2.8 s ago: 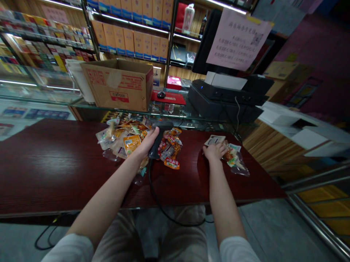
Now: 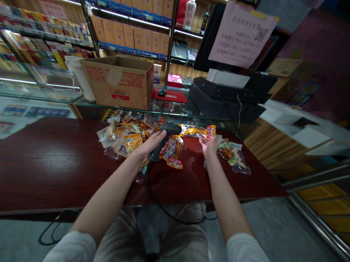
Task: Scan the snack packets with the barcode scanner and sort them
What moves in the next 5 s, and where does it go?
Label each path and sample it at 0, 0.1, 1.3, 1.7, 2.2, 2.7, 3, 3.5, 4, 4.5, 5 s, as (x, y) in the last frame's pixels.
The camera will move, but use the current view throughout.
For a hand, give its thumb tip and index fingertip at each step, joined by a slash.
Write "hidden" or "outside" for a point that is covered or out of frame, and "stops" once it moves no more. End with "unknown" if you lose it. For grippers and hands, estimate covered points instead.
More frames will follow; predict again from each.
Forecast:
black barcode scanner: (166, 134) (167, 134) (162, 133) (163, 133) (163, 133) (164, 133) (163, 132) (158, 131) (158, 130) (165, 136) (167, 136)
orange and red snack packet: (197, 132) (197, 132) (207, 137) (206, 130) stops
orange and red snack packet: (177, 153) (177, 153) (177, 153) (177, 153) (190, 142) (188, 141) (192, 140) (203, 151) stops
white snack packet with red dot: (171, 151) (171, 151) (171, 151) (171, 151) (171, 151) (171, 151) (171, 151) (171, 151) (184, 145) (195, 135) (195, 135)
left hand: (167, 130)/(169, 141) (167, 130)/(169, 140) (164, 126)/(166, 132) (164, 126)/(167, 133) (164, 126)/(170, 138) (165, 126)/(168, 140) (164, 125)/(170, 137) (159, 122)/(165, 133) (160, 122)/(165, 131) (169, 131)/(169, 140) (170, 133)/(169, 140)
right hand: (212, 135)/(207, 134) (212, 135)/(208, 134) (207, 146)/(205, 146) (177, 147)/(184, 147) (188, 142)/(192, 134) (186, 143)/(188, 135) (192, 141)/(197, 131) (189, 141)/(190, 140) (184, 144)/(191, 140) (197, 135)/(202, 132) (197, 135)/(202, 132)

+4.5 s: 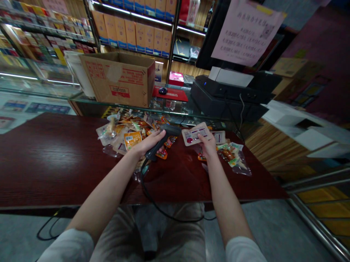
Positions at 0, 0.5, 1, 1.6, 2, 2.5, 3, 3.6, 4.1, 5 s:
black barcode scanner: (165, 135) (167, 135) (153, 124) (152, 123) (153, 123) (159, 128) (164, 132) (165, 133) (160, 130) (161, 129)
white snack packet with red dot: (196, 135) (196, 135) (199, 141) (204, 137) stops
orange and red snack packet: (164, 148) (164, 148) (164, 148) (164, 148) (173, 150) (185, 145) (185, 144) (183, 145) (202, 141) (204, 140)
left hand: (169, 130)/(169, 139) (170, 132)/(169, 139) (154, 117)/(159, 125) (152, 117)/(157, 126) (153, 117)/(158, 125) (161, 123)/(165, 132) (166, 129)/(168, 139) (166, 129)/(168, 138) (162, 124)/(167, 133) (162, 123)/(167, 133)

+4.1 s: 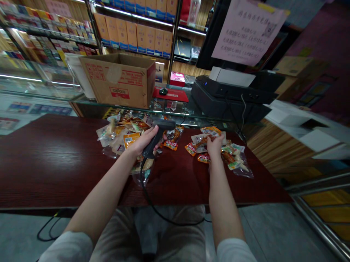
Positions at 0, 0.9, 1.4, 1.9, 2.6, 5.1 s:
black barcode scanner: (159, 131) (160, 131) (159, 131) (159, 131) (159, 130) (142, 124)
orange and red snack packet: (173, 138) (173, 138) (173, 138) (178, 141) (182, 137) (200, 141)
orange and red snack packet: (161, 144) (161, 144) (161, 144) (161, 144) (161, 144) (174, 134)
left hand: (161, 125)/(166, 134) (160, 125)/(166, 135) (160, 124)/(166, 135) (160, 125)/(166, 135) (159, 124)/(166, 137) (142, 119)/(148, 123)
right hand: (207, 137)/(218, 131) (191, 142)/(195, 137) (178, 143)/(178, 137) (177, 146)/(183, 141) (182, 145)/(187, 138) (170, 131)/(177, 128)

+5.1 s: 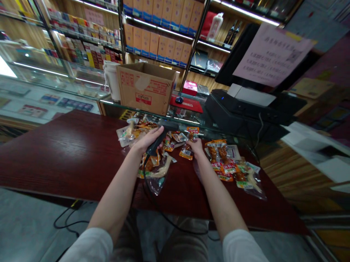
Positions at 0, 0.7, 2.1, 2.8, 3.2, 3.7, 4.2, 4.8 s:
black barcode scanner: (164, 131) (183, 147) (159, 130) (170, 136) (176, 141) (178, 142) (169, 132) (149, 125)
orange and red snack packet: (189, 143) (211, 145) hidden (201, 158) (201, 158) (201, 158) (201, 158) hidden
yellow-backed snack packet: (178, 138) hidden (181, 136) (207, 140) (211, 149) (214, 151) (217, 151) (208, 149)
left hand: (165, 126)/(168, 131) (187, 145)/(183, 150) (161, 124)/(165, 130) (173, 131)/(175, 138) (179, 135)/(181, 148) (182, 138)/(179, 149) (172, 126)/(174, 133) (147, 119)/(154, 123)
right hand: (184, 139)/(191, 138) (209, 140)/(212, 141) (182, 137)/(189, 138) (206, 146)/(210, 142) (207, 146)/(205, 147) (207, 146)/(205, 147) (208, 151)/(204, 147) (188, 138)/(191, 136)

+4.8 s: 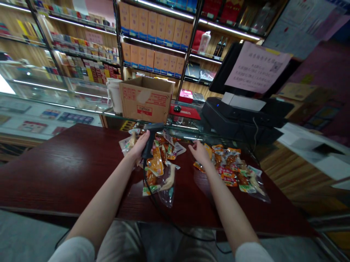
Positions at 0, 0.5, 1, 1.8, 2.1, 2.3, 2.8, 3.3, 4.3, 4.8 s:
black barcode scanner: (151, 135) (152, 137) (165, 146) (154, 140) (151, 138) (152, 138) (155, 139) (164, 145) (148, 138) (151, 138)
white snack packet with red dot: (168, 138) (170, 142) (187, 151) (201, 154) (200, 152) (206, 154) stops
white snack packet with red dot: (179, 149) (179, 149) (179, 149) (179, 149) (179, 149) (179, 149) (184, 148) (193, 141) (192, 153) (197, 156)
left hand: (150, 129)/(156, 133) (152, 132)/(155, 136) (168, 142)/(170, 149) (157, 134)/(160, 140) (152, 132)/(156, 139) (153, 134)/(157, 140) (157, 135)/(161, 141) (167, 143)/(169, 151) (149, 132)/(154, 139) (152, 133)/(156, 140)
right hand: (189, 145)/(191, 143) (170, 144)/(175, 143) (190, 149)/(193, 148) (208, 153)/(209, 146) (191, 156)/(191, 152) (199, 157)/(200, 155) (187, 150)/(191, 150) (197, 144)/(202, 144) (189, 154)/(189, 152) (173, 148)/(178, 151)

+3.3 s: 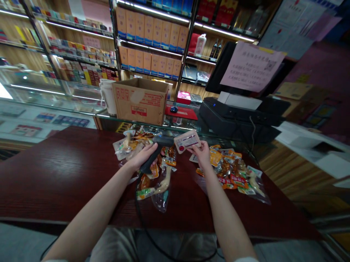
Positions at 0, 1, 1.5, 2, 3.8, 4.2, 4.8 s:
black barcode scanner: (158, 146) (141, 140) (145, 139) (150, 141) (144, 138) (142, 137) (140, 136)
white snack packet with red dot: (187, 141) (187, 154) (191, 156) stops
clear packet of brown meat: (172, 154) (172, 154) (167, 151) hidden (202, 148) (192, 151) (192, 151)
left hand: (160, 143)/(163, 152) (142, 133)/(148, 140) (145, 134)/(150, 141) (152, 137)/(155, 141) (146, 133)/(152, 139) unknown
right hand: (193, 145)/(199, 145) (186, 156)/(186, 154) (170, 149)/(175, 152) unknown

